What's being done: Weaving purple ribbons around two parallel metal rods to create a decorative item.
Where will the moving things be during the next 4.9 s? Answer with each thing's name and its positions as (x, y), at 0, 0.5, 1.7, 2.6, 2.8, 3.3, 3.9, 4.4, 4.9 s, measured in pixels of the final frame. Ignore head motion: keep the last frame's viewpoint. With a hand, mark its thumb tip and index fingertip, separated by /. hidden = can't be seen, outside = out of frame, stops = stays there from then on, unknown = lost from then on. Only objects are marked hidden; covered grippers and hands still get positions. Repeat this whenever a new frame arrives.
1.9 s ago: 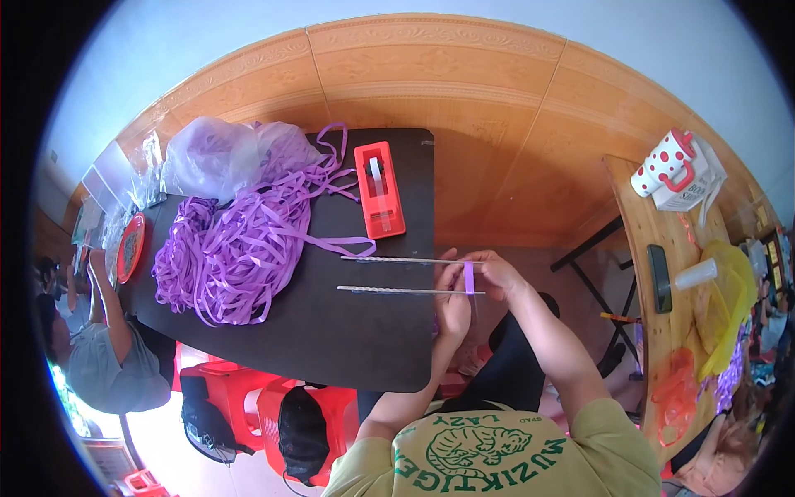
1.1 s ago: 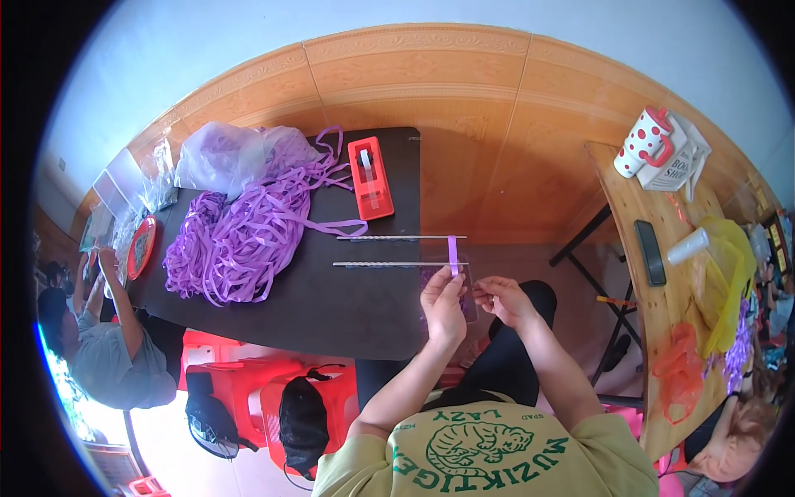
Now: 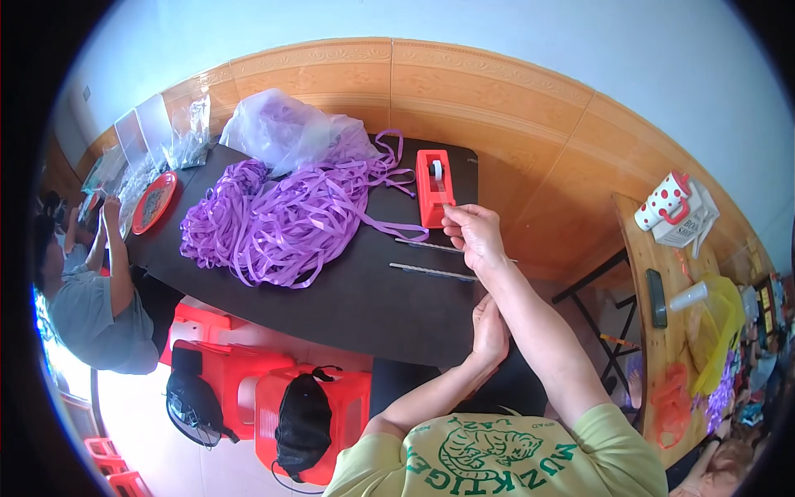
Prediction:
purple ribbon: hidden hidden (506, 263) (505, 266) (505, 265) (508, 262) (501, 275) stops
left hand: (500, 291)/(511, 289) (503, 294)/(510, 290) (506, 294)/(513, 288) (505, 294)/(511, 293) (504, 294)/(510, 292) (507, 298)/(514, 292) (480, 278)/(497, 288) (475, 272)/(492, 279) (480, 270)/(495, 277)
right hand: (448, 205)/(450, 214) (444, 205)/(446, 210) (447, 211)/(449, 219) (443, 204)/(447, 221) (443, 205)/(447, 222) (443, 216)/(447, 228) (513, 267)/(519, 276) stops

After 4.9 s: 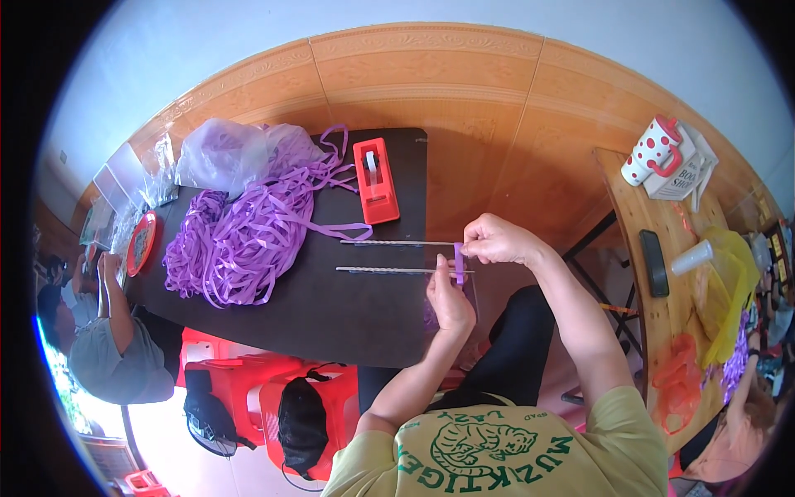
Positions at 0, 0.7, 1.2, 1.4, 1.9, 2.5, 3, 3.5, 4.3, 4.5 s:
left hand: (435, 259)/(455, 264) (444, 257)/(453, 262) (453, 257)/(457, 262) (453, 259)/(456, 263) (451, 259)/(456, 267) (450, 257)/(458, 272) (456, 269)/(458, 271) (458, 266)/(459, 264) stops
right hand: (464, 252)/(474, 259) (463, 256)/(470, 264) (467, 248)/(478, 259) (476, 246)/(479, 259) (473, 257)/(473, 263) (459, 258)/(456, 256) (457, 257)/(449, 259) (461, 249)/(455, 242) (459, 259)/(462, 258) (460, 257)/(465, 257)

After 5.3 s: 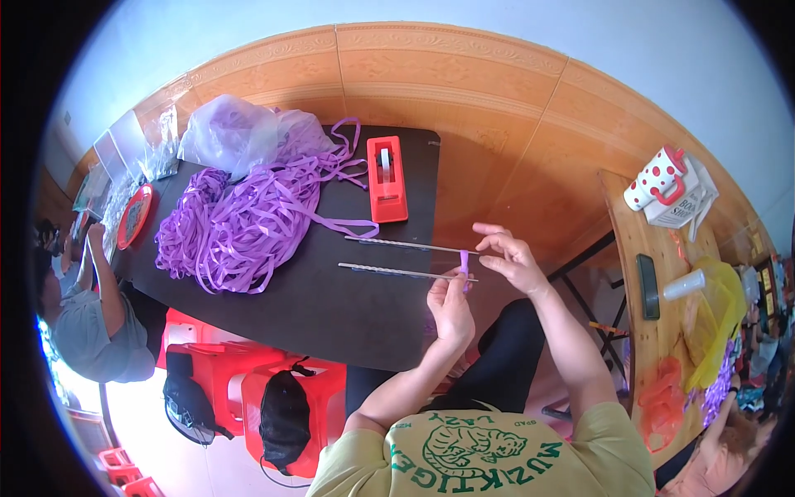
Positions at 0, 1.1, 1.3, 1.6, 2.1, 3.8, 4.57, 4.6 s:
purple ribbon: (465, 265) (490, 274) (484, 284) hidden hidden hidden hidden hidden
purple ribbon: (350, 226) (350, 226) (350, 226) (350, 226) (395, 247) (490, 278) (481, 289) (480, 288)
left hand: (462, 274)/(464, 275) (489, 285)/(492, 286) (521, 353)/(523, 343) (385, 278)/(393, 269) (365, 269)/(372, 260) (475, 323)/(482, 318) (472, 297)/(481, 293) (472, 296)/(482, 293)
right hand: (481, 267)/(479, 255) (488, 255)/(487, 247) (480, 271)/(480, 264) (484, 277)/(486, 267) (471, 294)/(473, 276) (510, 271)/(509, 266) (495, 277)/(490, 271) (495, 273)/(491, 267)

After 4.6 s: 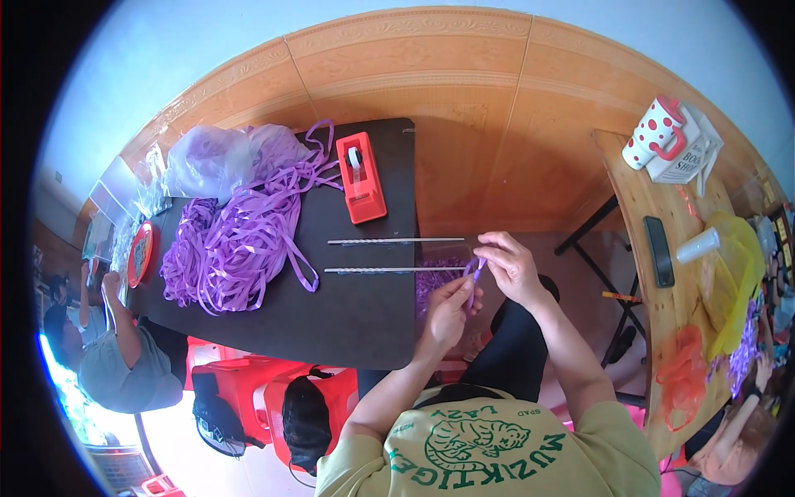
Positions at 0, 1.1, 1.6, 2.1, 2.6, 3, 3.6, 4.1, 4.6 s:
purple ribbon: (475, 273) (459, 250) (453, 254) (449, 253) (449, 254) (449, 262) (454, 265) (451, 269) (449, 268)
left hand: (467, 282)/(479, 278) (461, 263)/(457, 256) (454, 263)/(445, 247) (454, 259)/(453, 252) (455, 267)/(450, 255) (452, 297)/(451, 292) (452, 318)/(453, 313) (448, 321)/(451, 315) (445, 319)/(445, 309)
right hand: (488, 256)/(481, 251) (455, 231)/(449, 226) (454, 273)/(445, 266) (453, 300)/(449, 300) (445, 307)/(441, 305) (448, 309)/(445, 308) (451, 305)/(450, 303) (451, 292)/(452, 292) (448, 315)/(446, 314)

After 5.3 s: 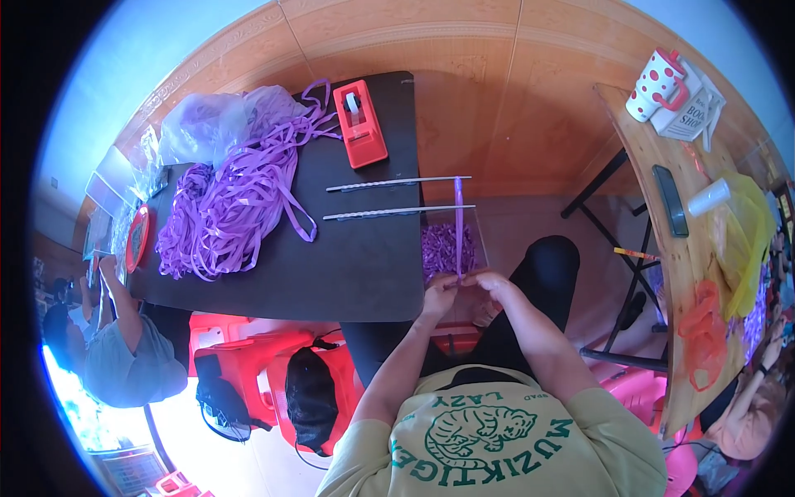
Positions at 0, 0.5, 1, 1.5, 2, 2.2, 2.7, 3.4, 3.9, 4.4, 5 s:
purple ribbon: (460, 232) (466, 228) (465, 228) (468, 228) (466, 226) (471, 225) (467, 238) (466, 252) (467, 259) (469, 236) (469, 247)
left hand: (455, 286)/(460, 275) (460, 285)/(463, 271) (456, 290)/(461, 275) (459, 290)/(466, 277) (455, 294)/(462, 284) (457, 294)/(466, 284) (459, 304)/(468, 294) (466, 336)/(474, 326) (473, 347)/(483, 335) (449, 235)/(456, 217) (461, 235)/(472, 218)
right hand: (463, 283)/(460, 279) (465, 280)/(463, 282) (466, 279)/(471, 273) (472, 278)/(475, 270) (461, 261)/(462, 256) (466, 252)/(468, 251) (467, 212)/(464, 206) (461, 217)/(461, 215) (459, 226)/(459, 227) (472, 265)/(469, 268) (474, 256)/(469, 261)

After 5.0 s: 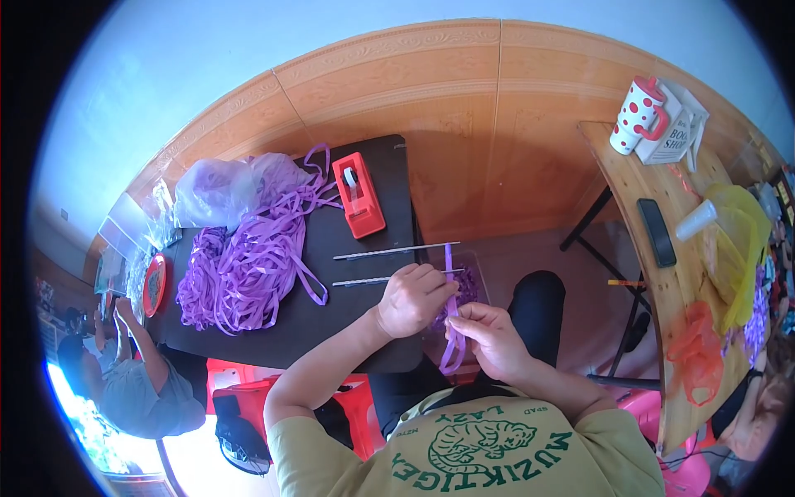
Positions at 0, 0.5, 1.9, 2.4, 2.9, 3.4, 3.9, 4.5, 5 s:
purple ribbon: (452, 311) (446, 222) (449, 240) (451, 271) (457, 275) stops
left hand: (445, 299)/(454, 284) (448, 229)/(448, 230) (448, 199)/(452, 195) (450, 320)/(450, 294) (456, 294)/(455, 282) (462, 285)/(465, 281) (462, 288)/(465, 284) (465, 306)/(468, 299) (456, 313)/(463, 306)
right hand: (456, 318)/(452, 323) (493, 214)/(480, 194) (455, 247)/(445, 239) (454, 294)/(448, 296) (466, 315)/(462, 320) (477, 327)/(477, 308) (461, 330)/(463, 330) (463, 339)/(460, 338) (476, 324)/(459, 308)

